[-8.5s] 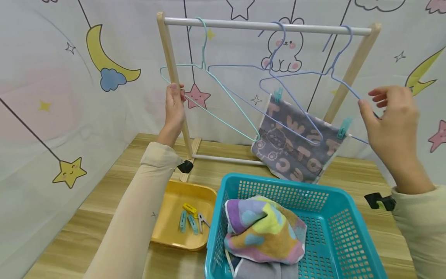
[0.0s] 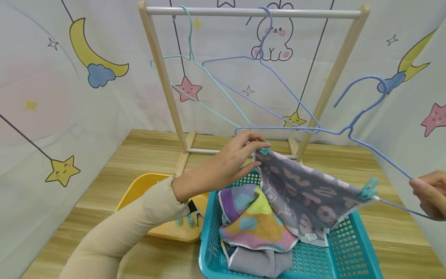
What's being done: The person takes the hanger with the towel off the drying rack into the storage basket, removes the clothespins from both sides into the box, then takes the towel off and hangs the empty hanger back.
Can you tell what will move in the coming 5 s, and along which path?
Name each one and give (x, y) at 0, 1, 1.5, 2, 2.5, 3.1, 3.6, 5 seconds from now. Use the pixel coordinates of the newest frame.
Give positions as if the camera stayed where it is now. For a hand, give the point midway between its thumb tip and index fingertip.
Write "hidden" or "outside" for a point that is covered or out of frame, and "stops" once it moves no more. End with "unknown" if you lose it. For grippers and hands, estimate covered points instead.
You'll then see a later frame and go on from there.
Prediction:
blue wire hanger: hidden (330, 146) (328, 150) (331, 152) (338, 149) (341, 148) stops
teal clothespin: hidden (261, 162) (251, 161) (241, 160) (230, 159) (199, 172) (190, 184) (191, 197)

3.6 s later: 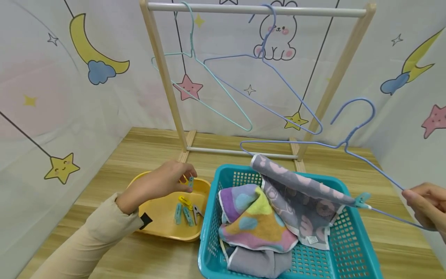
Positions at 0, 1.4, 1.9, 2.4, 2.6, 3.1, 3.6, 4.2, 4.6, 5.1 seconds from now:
gray towel with pink letters: (305, 201) (305, 201) (307, 202) (311, 208) (311, 211) (310, 214) (310, 218) (308, 225) (307, 222) (293, 185)
teal clothespin: (190, 183) (190, 197) stops
teal clothespin: (362, 200) (362, 199) (362, 198) (361, 197) (362, 197) (361, 197) (362, 193) (362, 194) (361, 194) (362, 211)
left hand: (191, 183) (247, 174) (271, 179) (304, 185) (315, 186) (347, 187) (360, 189) (364, 197) (366, 200) (371, 213)

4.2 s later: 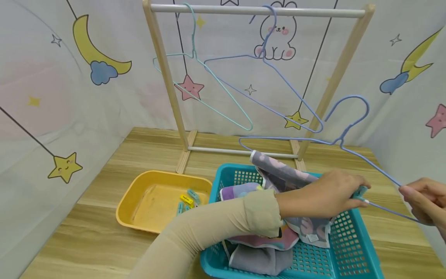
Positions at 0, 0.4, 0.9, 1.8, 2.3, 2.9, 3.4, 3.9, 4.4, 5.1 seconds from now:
gray towel with pink letters: (308, 223) (307, 220) (293, 184) (308, 223) (315, 208) (303, 198) stops
teal clothespin: (361, 192) (360, 191) (360, 209) (337, 200) (301, 186) (239, 161) (200, 165) (181, 178) (166, 202) (166, 202)
left hand: (364, 195) (365, 198) (370, 210) (343, 207) (306, 191) (243, 166) (206, 164) (186, 175) (187, 177) (221, 162)

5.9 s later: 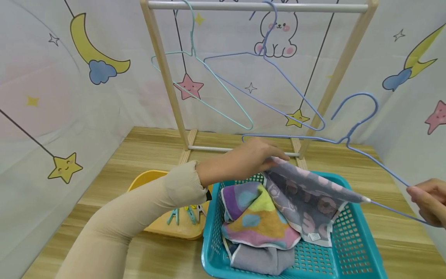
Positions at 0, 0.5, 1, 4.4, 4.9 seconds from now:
gray towel with pink letters: (306, 197) (307, 201) (307, 203) (308, 223) (308, 223)
left hand: (278, 163) (287, 172) (285, 175) (276, 140) (266, 140)

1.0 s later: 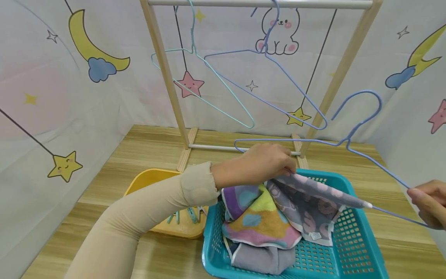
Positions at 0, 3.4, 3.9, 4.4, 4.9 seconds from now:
blue wire hanger: (346, 145) hidden hidden (353, 42) (345, 40)
gray towel with pink letters: (309, 203) (310, 223) stops
left hand: (286, 174) (278, 139) (268, 139) (258, 144) (239, 149)

